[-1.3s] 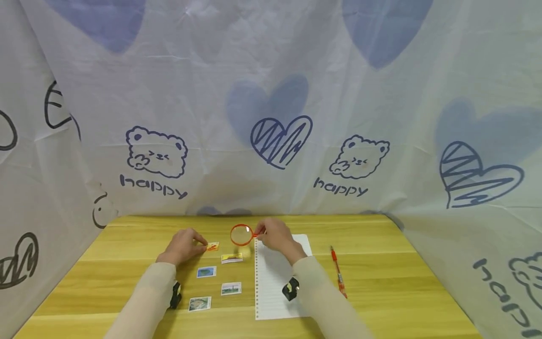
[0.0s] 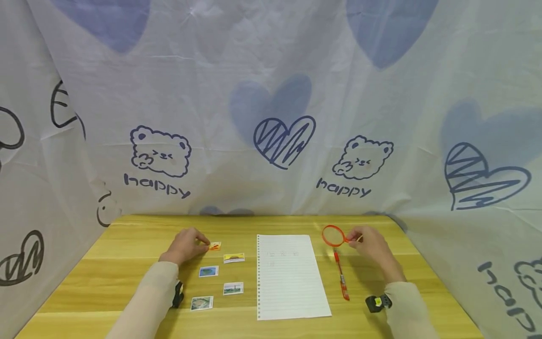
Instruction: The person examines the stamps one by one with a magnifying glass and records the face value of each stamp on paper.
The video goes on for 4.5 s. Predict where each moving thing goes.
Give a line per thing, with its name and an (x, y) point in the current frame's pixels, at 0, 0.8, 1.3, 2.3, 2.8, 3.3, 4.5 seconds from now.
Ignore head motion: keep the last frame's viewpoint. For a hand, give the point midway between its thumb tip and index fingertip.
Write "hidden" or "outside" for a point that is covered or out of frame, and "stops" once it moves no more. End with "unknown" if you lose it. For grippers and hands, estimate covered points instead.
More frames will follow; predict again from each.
orange magnifying glass: (340, 237) (367, 250) (368, 260) (371, 264) stops
left hand: (211, 242) (211, 242) (210, 242) (211, 242) (211, 238) (241, 249) (261, 276)
right hand: (343, 239) (369, 251) (370, 258) (372, 262) (370, 253) (343, 246) (331, 255)

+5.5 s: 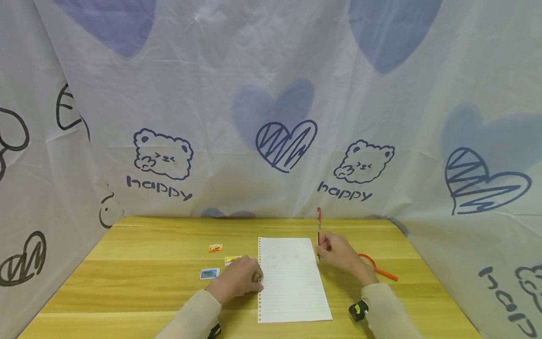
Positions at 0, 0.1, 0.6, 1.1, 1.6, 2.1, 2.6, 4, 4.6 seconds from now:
red pen: (319, 234) (316, 235) (308, 247) (302, 247) stops
right hand: (314, 244) (310, 246) (290, 249) (284, 256) stops

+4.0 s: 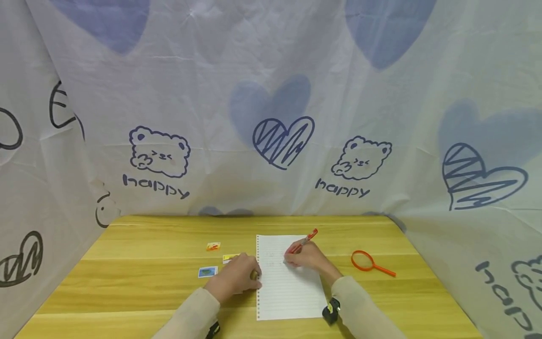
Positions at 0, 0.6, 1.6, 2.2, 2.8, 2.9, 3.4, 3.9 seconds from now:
red pen: (302, 245) (302, 245) (320, 260) (331, 262) (338, 269) stops
right hand: (283, 253) (283, 252) (312, 244) (324, 246) (331, 250) stops

